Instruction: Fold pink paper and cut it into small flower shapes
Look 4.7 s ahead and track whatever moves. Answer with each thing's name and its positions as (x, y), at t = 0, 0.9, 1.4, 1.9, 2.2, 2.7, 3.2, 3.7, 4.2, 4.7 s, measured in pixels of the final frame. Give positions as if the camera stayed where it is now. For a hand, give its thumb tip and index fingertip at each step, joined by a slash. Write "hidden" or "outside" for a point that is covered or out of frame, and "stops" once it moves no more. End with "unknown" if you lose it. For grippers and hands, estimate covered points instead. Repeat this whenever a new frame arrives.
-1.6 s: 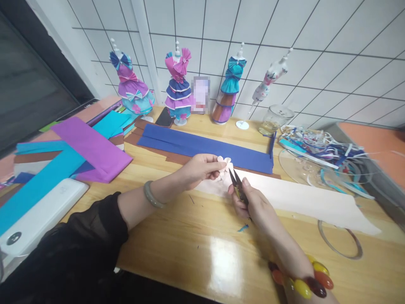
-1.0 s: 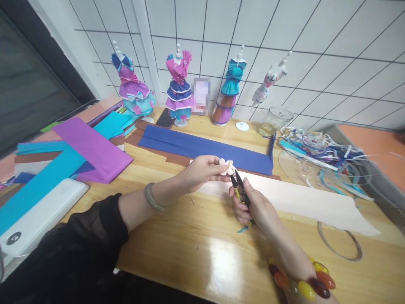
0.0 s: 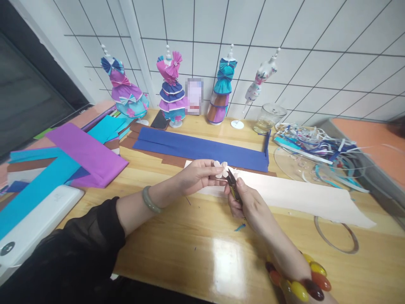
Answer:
black and yellow thread snips: (234, 188) (235, 183) (235, 182) (236, 181) (237, 180) (240, 182) (250, 182) (259, 182) (283, 170) (253, 180)
small pale pink paper flower: (220, 168) (220, 170) (220, 169) (220, 169) (220, 169) (216, 162) (223, 178) (224, 177) (225, 182) (228, 186)
pale pink paper offcut: (228, 172) (234, 174) (237, 176) (237, 176) (236, 173) (226, 172) (229, 189) (236, 188) (260, 174) (273, 177)
left hand: (223, 169)/(224, 173) (224, 170)/(221, 174) (225, 170)/(222, 175) (226, 170)/(224, 175) (226, 170)/(225, 175) (220, 162)/(224, 166) (230, 181)/(227, 185) (229, 178)/(226, 183) (235, 185)/(228, 189) (233, 188)/(229, 194)
right hand: (237, 178)/(227, 195) (236, 185)/(233, 195) (234, 185)/(235, 195) (235, 185)/(235, 192) (237, 185)/(234, 190) (241, 183)/(238, 193) (236, 181)/(247, 195) (240, 182)/(246, 189) (267, 169)/(271, 161) (234, 185)/(236, 171)

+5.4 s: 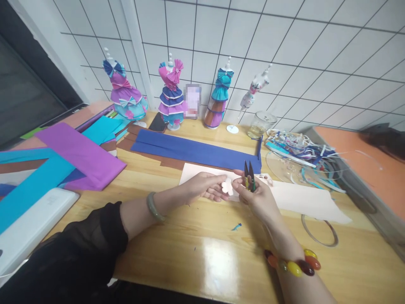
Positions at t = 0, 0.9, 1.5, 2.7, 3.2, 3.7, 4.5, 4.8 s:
black and yellow thread snips: (250, 180) (250, 180) (245, 180) (243, 181) (246, 181) (247, 180) (243, 182) (242, 181)
left hand: (229, 178)/(229, 188) (230, 183)/(228, 191) (230, 190)/(227, 195) (231, 186)/(224, 189) (232, 186)/(224, 189) (230, 184)/(223, 188) (227, 193)/(223, 196) (228, 195)/(223, 197)
right hand: (235, 182)/(235, 173) (233, 180)/(235, 172) (229, 183)/(229, 174) (228, 185)/(227, 175) (230, 182)/(232, 173) (228, 183)/(231, 173) (228, 184)/(228, 176) (229, 183)/(228, 176)

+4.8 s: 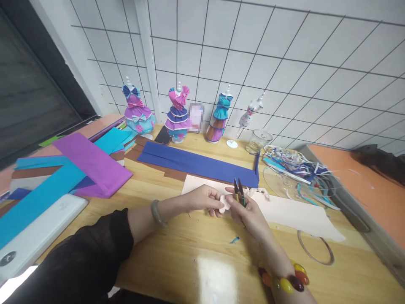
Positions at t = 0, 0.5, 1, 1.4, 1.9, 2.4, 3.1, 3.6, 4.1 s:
black and yellow thread snips: (240, 195) (245, 195) (240, 197) (243, 195) (288, 187) (271, 176) (273, 186) stops
small pale pink paper flower: (224, 203) (226, 201) (224, 202) (226, 201) (221, 195) (220, 190) (221, 196) stops
left hand: (227, 208)/(223, 210) (227, 193)/(226, 204) (230, 203)/(225, 207) (229, 202)/(223, 206) (224, 195)/(219, 198) (223, 194)/(219, 198) (224, 200)/(219, 204) stops
right hand: (229, 197)/(228, 189) (230, 195)/(232, 188) (227, 197)/(227, 190) (229, 195)/(230, 189) (280, 188)/(282, 187) (268, 179)/(271, 182) (228, 194)/(227, 188) (225, 196)/(226, 187) (224, 196)/(224, 187)

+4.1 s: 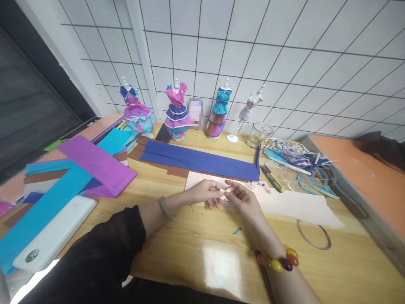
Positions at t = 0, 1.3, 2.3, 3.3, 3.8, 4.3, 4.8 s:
black and yellow thread snips: (273, 179) (273, 179) (268, 174) (230, 194) stops
left hand: (227, 195)/(223, 200) (224, 187)/(225, 189) (224, 180)/(223, 182) (228, 193)/(226, 192) (227, 194)/(226, 194) stops
right hand: (225, 192)/(225, 183) (226, 188)/(228, 180) (272, 184)/(272, 181) (231, 196)/(223, 193) (232, 196)/(223, 194) (231, 197)/(224, 195) (232, 198)/(224, 197)

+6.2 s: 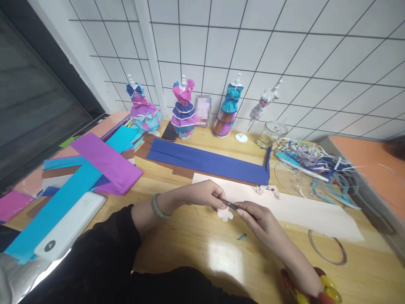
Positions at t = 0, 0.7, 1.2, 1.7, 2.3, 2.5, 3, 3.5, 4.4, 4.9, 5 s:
black and yellow thread snips: (234, 207) (240, 207) (234, 208) (234, 207) (259, 223) (255, 238) (252, 244) (252, 244) (252, 244) (253, 240) (257, 240)
small pale pink paper flower: (225, 214) (227, 214) (227, 213) (227, 213) (223, 200) (225, 199) (228, 207) (233, 199) (232, 198) (228, 187) (230, 189)
left hand: (227, 210)/(225, 210) (232, 210)/(228, 210) (229, 211)/(226, 211) (228, 209)/(225, 210) (227, 200)/(225, 199) (227, 195)/(225, 194) (234, 204)/(229, 204) (237, 200)/(233, 204) (238, 201)/(234, 206) (235, 190)/(230, 195) (236, 191)/(231, 195)
right hand: (238, 211)/(230, 209) (243, 211)/(234, 207) (238, 213)/(230, 209) (238, 212)/(231, 210) (256, 227)/(245, 218) (256, 241)/(247, 232) (233, 207)/(233, 191) (238, 200)/(239, 187) (242, 200)/(242, 190) (269, 255)/(254, 238) (268, 253)/(255, 237)

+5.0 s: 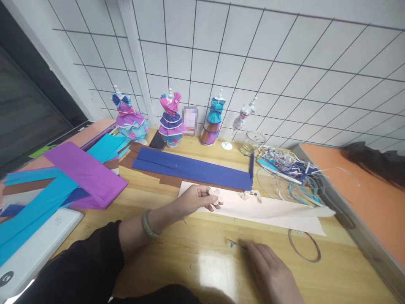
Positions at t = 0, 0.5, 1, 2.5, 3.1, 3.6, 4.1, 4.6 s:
black and yellow thread snips: (242, 246) (235, 221) (232, 215) (227, 240) stops
small pale pink paper flower: (215, 196) (218, 202) (220, 204) (212, 194) (222, 212) (223, 206) stops
left hand: (220, 198)/(216, 202) (223, 205)/(223, 209) (223, 208)/(223, 211) (218, 195)/(216, 200) (229, 218)/(224, 224) (221, 198)/(221, 209) (222, 206)/(218, 212) (222, 207)/(219, 201)
right hand: (253, 258)/(241, 243) (238, 223)/(224, 222) (232, 220)/(225, 228) (227, 244)/(221, 236) (225, 212)/(222, 206) (226, 204)/(224, 205) (224, 205)/(220, 204) (224, 206)/(223, 208)

